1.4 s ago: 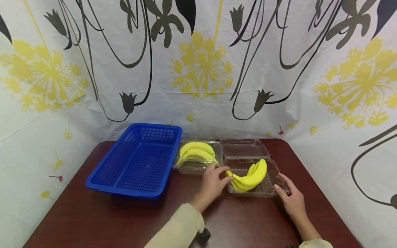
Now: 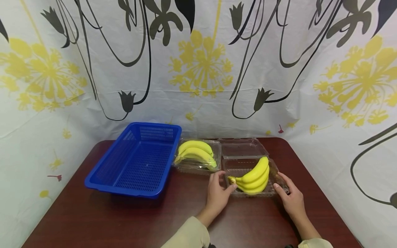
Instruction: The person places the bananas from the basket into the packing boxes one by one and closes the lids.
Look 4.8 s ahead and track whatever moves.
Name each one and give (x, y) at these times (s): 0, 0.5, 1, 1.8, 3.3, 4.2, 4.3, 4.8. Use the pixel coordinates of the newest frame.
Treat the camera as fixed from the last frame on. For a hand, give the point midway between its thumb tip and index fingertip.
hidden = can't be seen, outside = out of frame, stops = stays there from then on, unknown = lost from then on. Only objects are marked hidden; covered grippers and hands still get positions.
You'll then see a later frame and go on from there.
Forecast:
clear plastic clamshell box: (252, 174) (252, 174) (254, 175) (255, 175) (258, 175) (258, 178) stops
right hand: (280, 178) (286, 175) (287, 152) (283, 145) (294, 148) (290, 165) (289, 168) (292, 177)

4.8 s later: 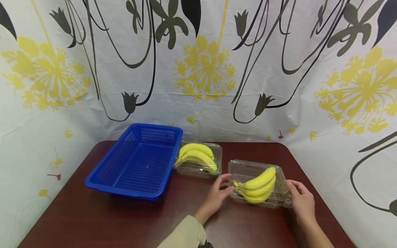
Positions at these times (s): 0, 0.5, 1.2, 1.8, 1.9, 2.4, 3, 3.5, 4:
bunch of three yellow bananas: (260, 187) (259, 185) (254, 179) (253, 177) (253, 175) (253, 175) (253, 173) (252, 173) (251, 170)
clear plastic clamshell box: (259, 183) (257, 181) (253, 175) (252, 172) (252, 172) (251, 171) (251, 170) (250, 169) (249, 166)
left hand: (236, 181) (237, 182) (233, 177) (233, 176) (233, 176) (232, 176) (233, 176) (233, 174) (233, 173)
right hand: (292, 182) (290, 179) (287, 175) (286, 177) (285, 177) (285, 177) (285, 176) (284, 174) (282, 174)

